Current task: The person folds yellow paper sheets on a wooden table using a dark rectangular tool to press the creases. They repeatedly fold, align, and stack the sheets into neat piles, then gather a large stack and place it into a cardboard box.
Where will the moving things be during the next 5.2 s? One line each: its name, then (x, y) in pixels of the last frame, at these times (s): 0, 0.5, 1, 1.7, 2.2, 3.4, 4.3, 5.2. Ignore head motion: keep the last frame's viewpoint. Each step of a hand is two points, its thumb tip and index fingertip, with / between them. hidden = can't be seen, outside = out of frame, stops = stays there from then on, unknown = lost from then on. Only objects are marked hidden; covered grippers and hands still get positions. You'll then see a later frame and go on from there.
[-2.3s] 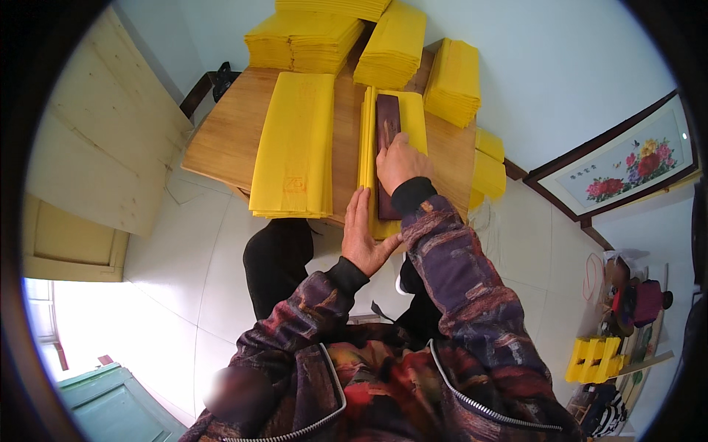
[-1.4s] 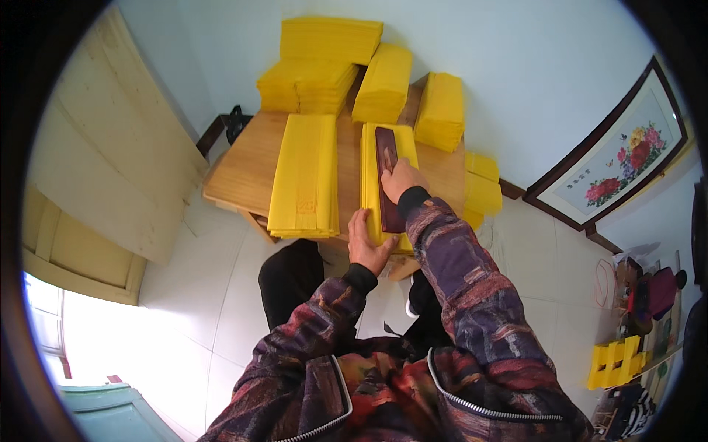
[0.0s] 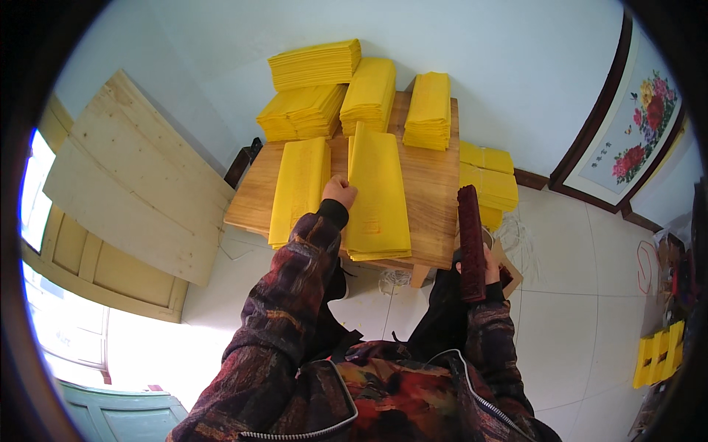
dark red wooden stamp block: (471, 243) (472, 244) (471, 245) (470, 246) (463, 242) (388, 190) (388, 187) (472, 251)
folded yellow paper sheet: (374, 190) (343, 186) (299, 189) stops
left hand: (353, 189)/(348, 189) (325, 192)/(326, 180) (281, 192)/(283, 183) (285, 193)/(286, 184) (281, 185)/(285, 186) (379, 247)/(361, 221) (386, 247)/(362, 221) (357, 186)/(353, 189)
right hand: (487, 244)/(471, 239) (489, 246)/(473, 243) (488, 246)/(473, 240) (462, 267)/(472, 244) (475, 241)/(465, 238) (384, 184)/(399, 182) (387, 177)/(400, 177) (490, 249)/(474, 247)

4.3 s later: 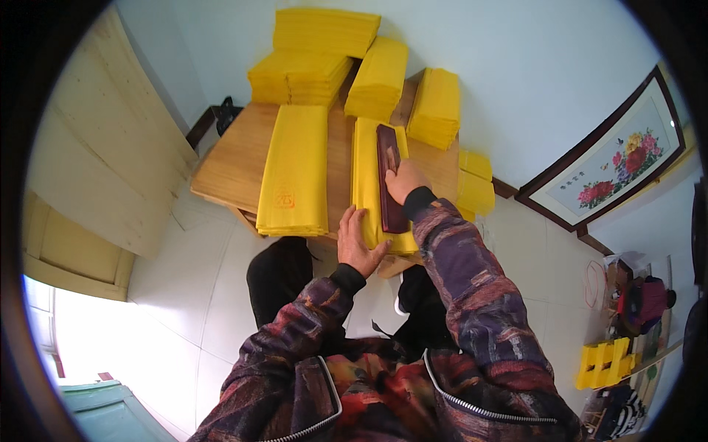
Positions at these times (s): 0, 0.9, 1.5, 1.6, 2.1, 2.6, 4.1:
dark red wooden stamp block: (391, 178) (462, 253) (461, 254) (460, 254) (463, 253) (463, 255) (477, 299)
folded yellow paper sheet: (371, 182) (373, 182) (367, 177) (365, 176) (309, 158) (291, 168) (298, 159)
left hand: (386, 241)/(363, 211) (356, 170)/(350, 172) (345, 168)/(340, 166) (343, 168)/(340, 164) (289, 155)/(288, 148) (265, 162)/(265, 158) (273, 172)/(271, 150)
right hand: (393, 168)/(404, 170) (479, 254)/(464, 250) (478, 255)/(463, 253) (474, 256)/(461, 253) (482, 255)/(464, 254) (480, 254)/(465, 253) (482, 299)/(478, 302)

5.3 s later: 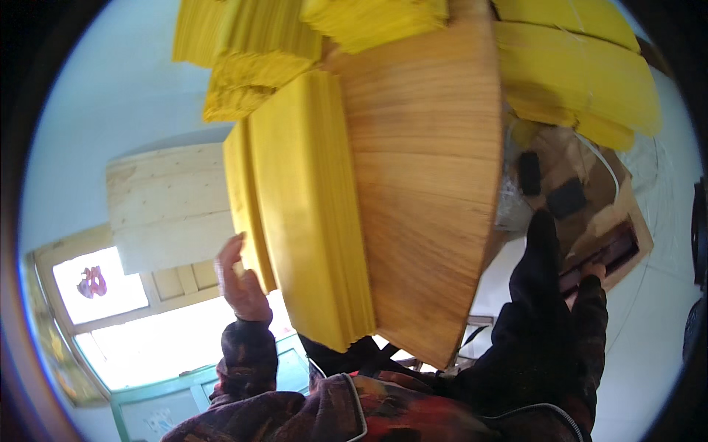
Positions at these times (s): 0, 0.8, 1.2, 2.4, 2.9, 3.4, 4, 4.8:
dark red wooden stamp block: (597, 263) (624, 263) (662, 259) (331, 204) (348, 199) (361, 172) (551, 306) (552, 301)
folded yellow paper sheet: (301, 204) (301, 204) (301, 204) (301, 204) (301, 204) (329, 206) (339, 187) (265, 186)
left hand: (247, 270)/(238, 245) (296, 298)/(280, 261) (327, 299)/(296, 262) (336, 292)/(328, 256) (328, 288)/(320, 261) (331, 241)/(337, 232) (320, 209)/(317, 204) (254, 212)/(252, 197)
right hand: (591, 255)/(595, 261) (614, 263)/(619, 265) (666, 277)/(660, 278) (319, 201)/(338, 182) (338, 200)/(364, 184) (353, 181)/(392, 160) (579, 328)/(559, 296) (571, 323)/(556, 296)

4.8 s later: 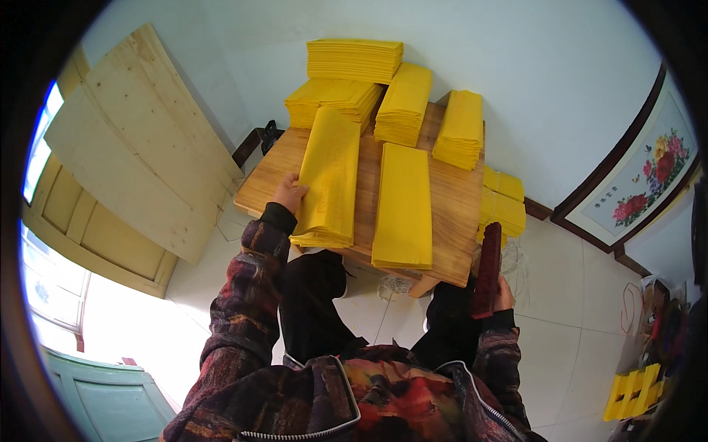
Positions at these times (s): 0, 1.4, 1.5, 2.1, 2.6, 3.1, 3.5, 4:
dark red wooden stamp block: (487, 271) (416, 202) (417, 202) (416, 200) (484, 269) (483, 270) stops
folded yellow paper sheet: (403, 204) (403, 204) (403, 204) (403, 204) (404, 203) (397, 185) (323, 178) (325, 183)
left hand: (308, 186)/(308, 177) (371, 278)/(371, 273) (372, 271)/(372, 266) (387, 226)/(378, 217) (384, 209)/(377, 210) (370, 193)/(364, 188) (304, 184)/(302, 183) (303, 185)/(296, 184)
right hand: (498, 275)/(487, 270) (415, 197)/(429, 196) (415, 200)/(429, 199) (418, 194)/(429, 194) (499, 266)/(487, 260) (497, 273)/(485, 265) (496, 272)/(486, 264) (493, 265)/(484, 260)

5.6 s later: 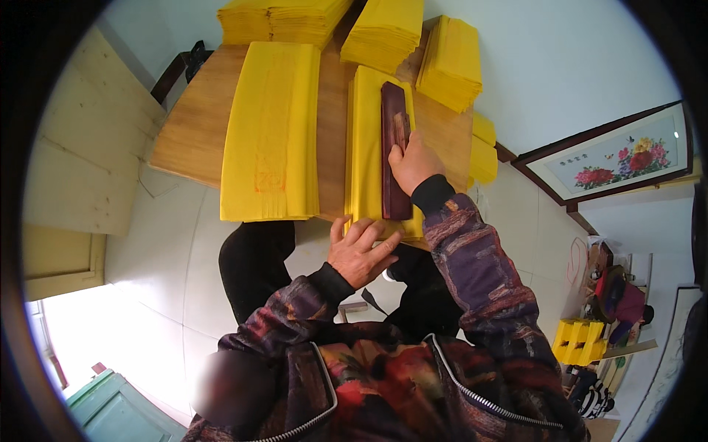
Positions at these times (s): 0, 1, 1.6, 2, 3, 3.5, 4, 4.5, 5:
dark red wooden stamp block: (395, 149) (474, 214) (455, 227) (452, 228) (437, 171) (400, 143) (395, 149) (394, 148) (467, 162)
folded yellow paper sheet: (368, 152) (368, 152) (370, 143) (381, 137) (276, 124) (279, 130) stops
left hand: (390, 260)/(400, 235) (368, 195)/(364, 162) (345, 141)/(332, 136) (356, 139)/(347, 131) (237, 125)/(225, 112) (334, 247)/(333, 239) (390, 260)/(398, 243) (390, 258)/(401, 234) (389, 246)/(395, 219)
right hand: (393, 146)/(409, 145) (490, 216)/(471, 209) (469, 235)/(456, 226) (466, 235)/(455, 224) (451, 168)/(447, 175) (402, 139)/(417, 137) (395, 147)/(410, 147) (393, 146)/(409, 146) (487, 162)/(470, 157)

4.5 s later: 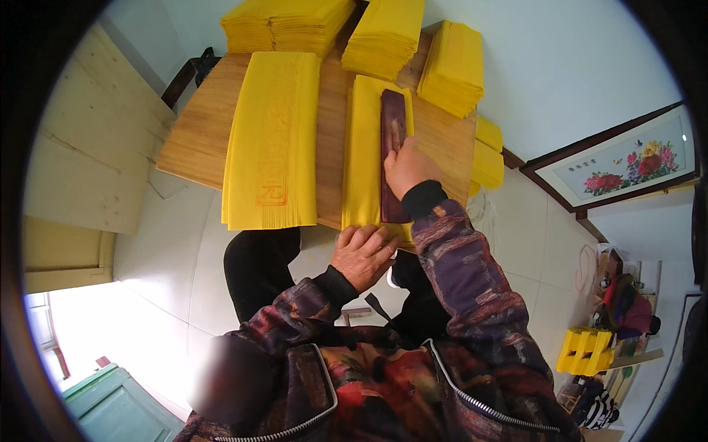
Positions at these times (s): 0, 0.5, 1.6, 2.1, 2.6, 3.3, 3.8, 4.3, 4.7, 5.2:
dark red wooden stamp block: (394, 155) (468, 168) (462, 233) (465, 231) (464, 231) (429, 166) (394, 153) (391, 155) (390, 155) (478, 214)
folded yellow paper sheet: (367, 155) (367, 155) (375, 146) (342, 116) (273, 124) (271, 134) stops
left hand: (389, 263)/(399, 241) (386, 252)/(392, 225) (349, 151)/(344, 141) (305, 137)/(296, 124) (238, 133)/(232, 126) (355, 255)/(357, 251) (353, 274)/(354, 269) (377, 265)/(381, 248) (382, 260)/(383, 244) (360, 191)/(343, 162)
right hand: (393, 152)/(409, 152) (487, 167)/(471, 163) (480, 240)/(465, 231) (481, 239)/(467, 225) (483, 238)/(468, 227) (438, 161)/(442, 165) (395, 148)/(411, 146) (391, 155)/(408, 153) (389, 151)/(404, 150) (494, 213)/(476, 208)

